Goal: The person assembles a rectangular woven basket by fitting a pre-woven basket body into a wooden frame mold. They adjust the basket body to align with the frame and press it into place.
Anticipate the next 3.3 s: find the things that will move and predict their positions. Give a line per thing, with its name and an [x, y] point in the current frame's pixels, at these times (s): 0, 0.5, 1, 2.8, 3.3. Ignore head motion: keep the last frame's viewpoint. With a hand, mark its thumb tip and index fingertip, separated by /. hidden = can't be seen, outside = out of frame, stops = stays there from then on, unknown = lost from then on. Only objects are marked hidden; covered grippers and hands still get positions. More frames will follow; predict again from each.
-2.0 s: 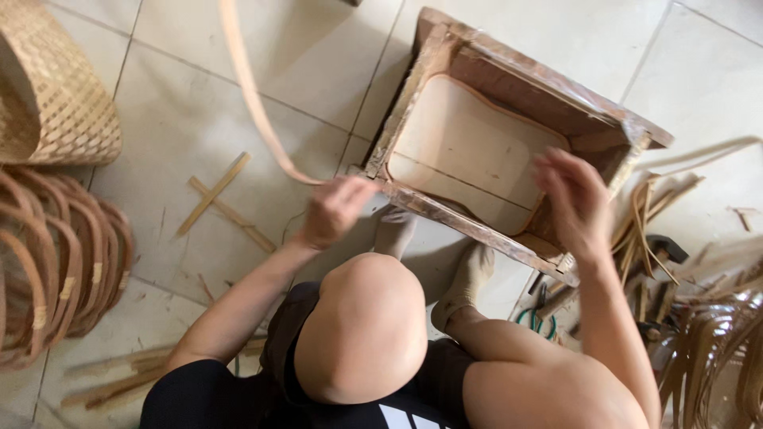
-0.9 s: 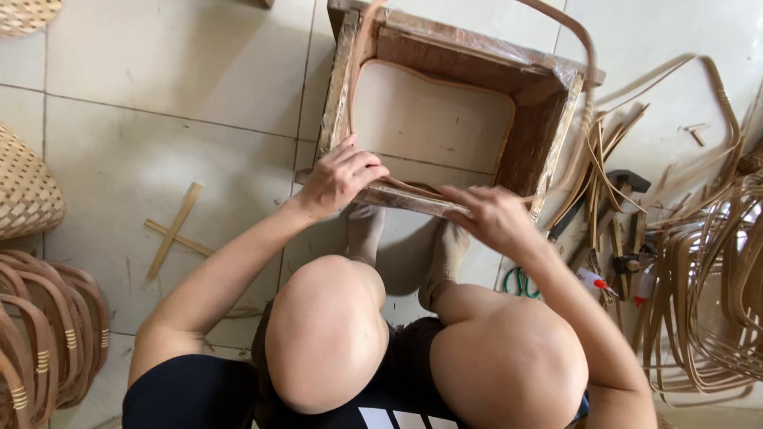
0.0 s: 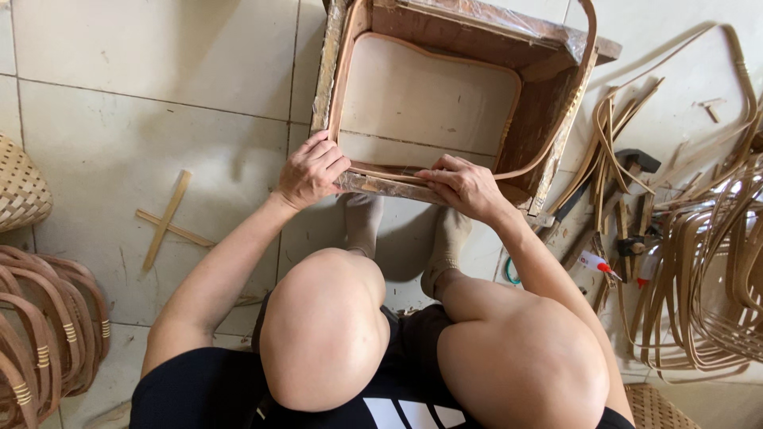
rectangular bamboo rim hoop: [463, 79] [454, 85] [451, 88] [464, 84] [455, 90]
left hand: [356, 187]/[345, 161] [356, 182]/[341, 161] [359, 185]/[339, 163] [363, 184]/[351, 162] [344, 16]/[326, 9]
right hand: [431, 186]/[419, 174] [522, 186]/[560, 153] [522, 192]/[535, 168] outside [460, 27]/[453, 9]

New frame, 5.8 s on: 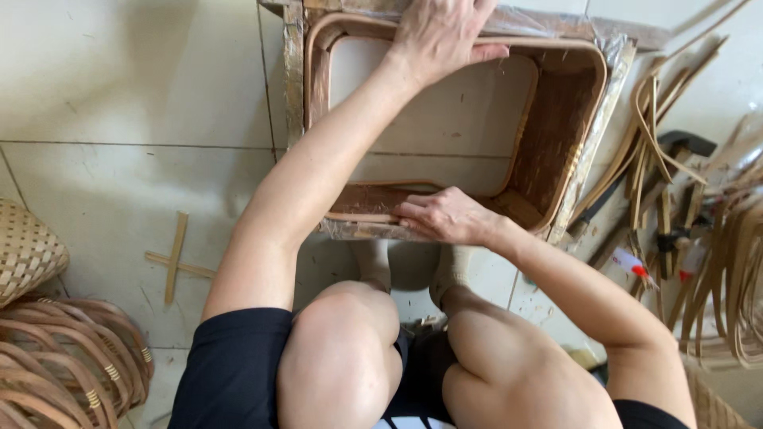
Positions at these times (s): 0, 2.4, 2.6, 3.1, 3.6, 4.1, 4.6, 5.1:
rectangular bamboo rim hoop: [453, 125] [424, 101] stops
woven bamboo basket body: hidden outside outside outside outside [422, 105] [448, 88] [450, 88]
left hand: [501, 53]/outside outside outside outside outside [387, 199]/[425, 186] [426, 65]/[456, 22] [437, 66]/[452, 36]
right hand: [404, 228]/[399, 215] [605, 125]/[627, 106] [593, 117]/[612, 96] [593, 132]/[607, 106] [626, 86]/[638, 46] [567, 60]/outside [472, 112]/[490, 68] [478, 102]/[485, 65]

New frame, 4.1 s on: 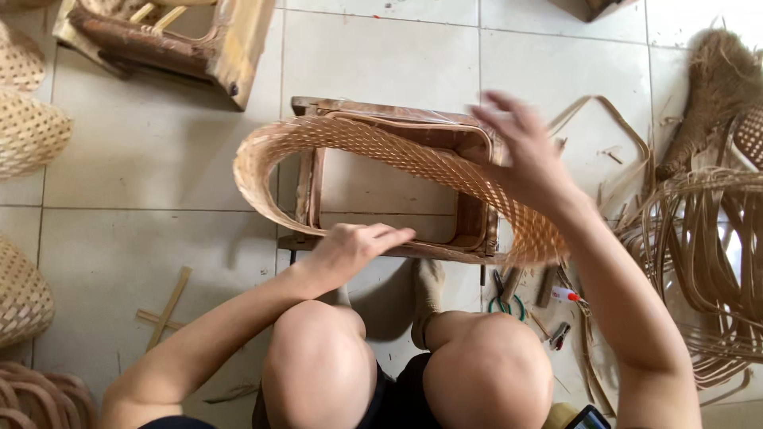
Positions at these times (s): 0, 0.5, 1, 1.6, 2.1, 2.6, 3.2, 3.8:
woven bamboo basket body: [399, 181] [414, 181] [415, 180] [334, 139] [384, 197] [413, 202] [401, 207] [394, 209]
left hand: [380, 246]/[406, 233] [399, 169]/[414, 145] [406, 169]/[413, 152] [150, 140]/[149, 100] [253, 208]/[253, 178] [326, 210]/[315, 185] [351, 208]/[322, 183] [376, 214]/[375, 212]
right hand: [472, 155]/[474, 108] [430, 194]/[438, 171] [433, 187]/[435, 168] [395, 165]/[390, 153] [418, 209]/[412, 196] [427, 210]/[416, 201] [396, 214]/[395, 214] [423, 216]/[410, 192]

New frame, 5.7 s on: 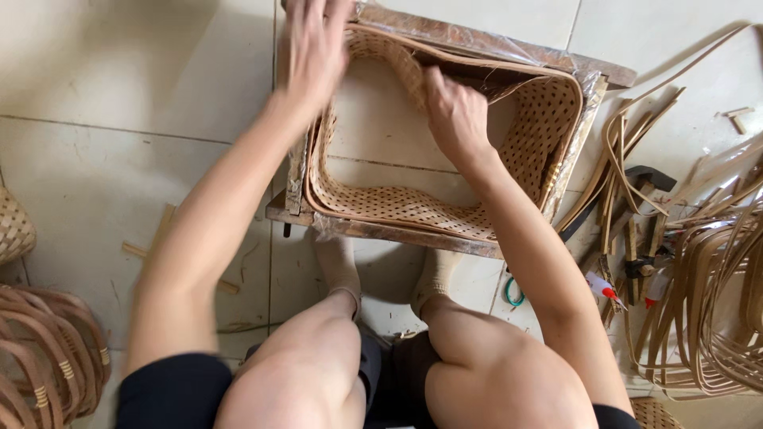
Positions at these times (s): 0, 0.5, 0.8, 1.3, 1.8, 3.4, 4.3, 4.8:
woven bamboo basket body: [439, 137] [434, 133] [437, 131] [428, 136] [428, 125] [439, 145] [431, 138] [431, 137]
left hand: [345, 41]/outside [378, 222]/[356, 197] [413, 212]/[403, 199] [409, 216]/[400, 200] [402, 181]/[412, 175] [478, 83]/[476, 19] [483, 78]/[473, 20] [484, 72]/[471, 20]
right hand: [429, 84]/[434, 73] [411, 229]/[401, 205] [418, 225]/[411, 203] [419, 218]/[417, 198] [477, 252]/[480, 187] [324, 243]/[321, 217] [494, 69]/[499, 63] [495, 59]/[505, 57]

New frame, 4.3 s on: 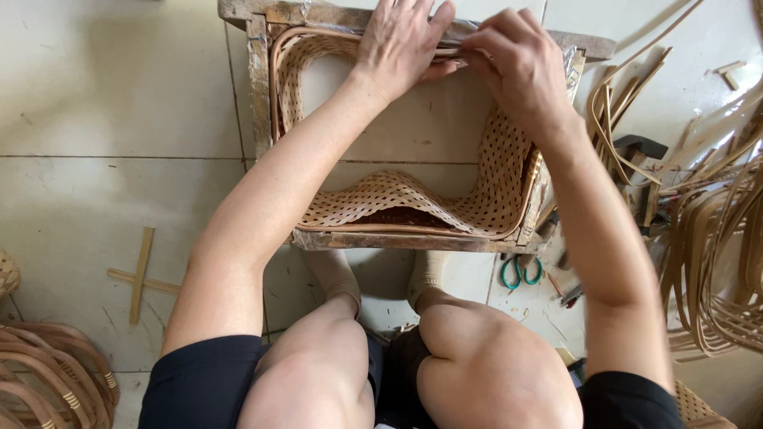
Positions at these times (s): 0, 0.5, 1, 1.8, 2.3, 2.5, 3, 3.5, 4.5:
woven bamboo basket body: [408, 136] [408, 135] [413, 151] [405, 136] [389, 134] [389, 135] [392, 131] [410, 131] [405, 134]
left hand: [456, 67]/[438, 8] [456, 61]/[436, 8] [446, 122]/[446, 64] [405, 241]/[400, 223] [402, 231]/[399, 221] [401, 231]/[398, 222] [403, 248]/[404, 207] [404, 243]/[408, 208] [406, 244]/[404, 201]
right hand: [463, 59]/[468, 52] [463, 48]/[474, 44] [396, 181]/[390, 171] [419, 193]/[416, 183] [421, 236]/[424, 226] [422, 235]/[425, 227] [428, 198]/[425, 192] [389, 188]/[370, 183] [383, 186]/[372, 179]

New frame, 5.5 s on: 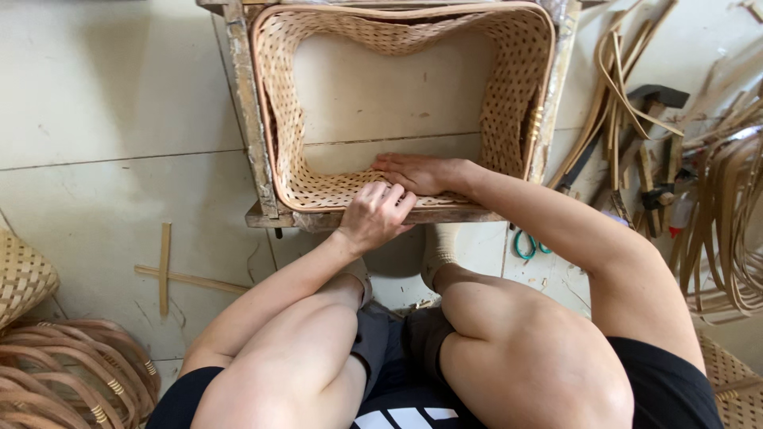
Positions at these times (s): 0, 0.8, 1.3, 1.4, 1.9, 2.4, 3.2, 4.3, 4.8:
woven bamboo basket body: [399, 110] [379, 107] [383, 106] [385, 105] [389, 101] [386, 103] [384, 104] [381, 123] [379, 123]
dark-bladed knife with wooden handle: [573, 170] [573, 170] [573, 170] [573, 170] [572, 178] [615, 153] [642, 110] [554, 169] [542, 178]
left hand: [409, 225]/[407, 198] [383, 60]/[392, 44] [399, 15]/[408, 13] [403, 13]/[408, 13] [407, 9]/[413, 8] [406, 8]/[412, 8] [411, 6]/[406, 10] [429, 40]/outside [425, 42]/outside
right hand: [388, 177]/[374, 167] [496, 60]/[493, 32] [578, 96]/[577, 88] [562, 133]/[563, 126] [561, 180]/[576, 171] [587, 162]/[594, 152] [585, 61]/[568, 21] [552, 156]/[560, 139] [549, 157]/[551, 149]

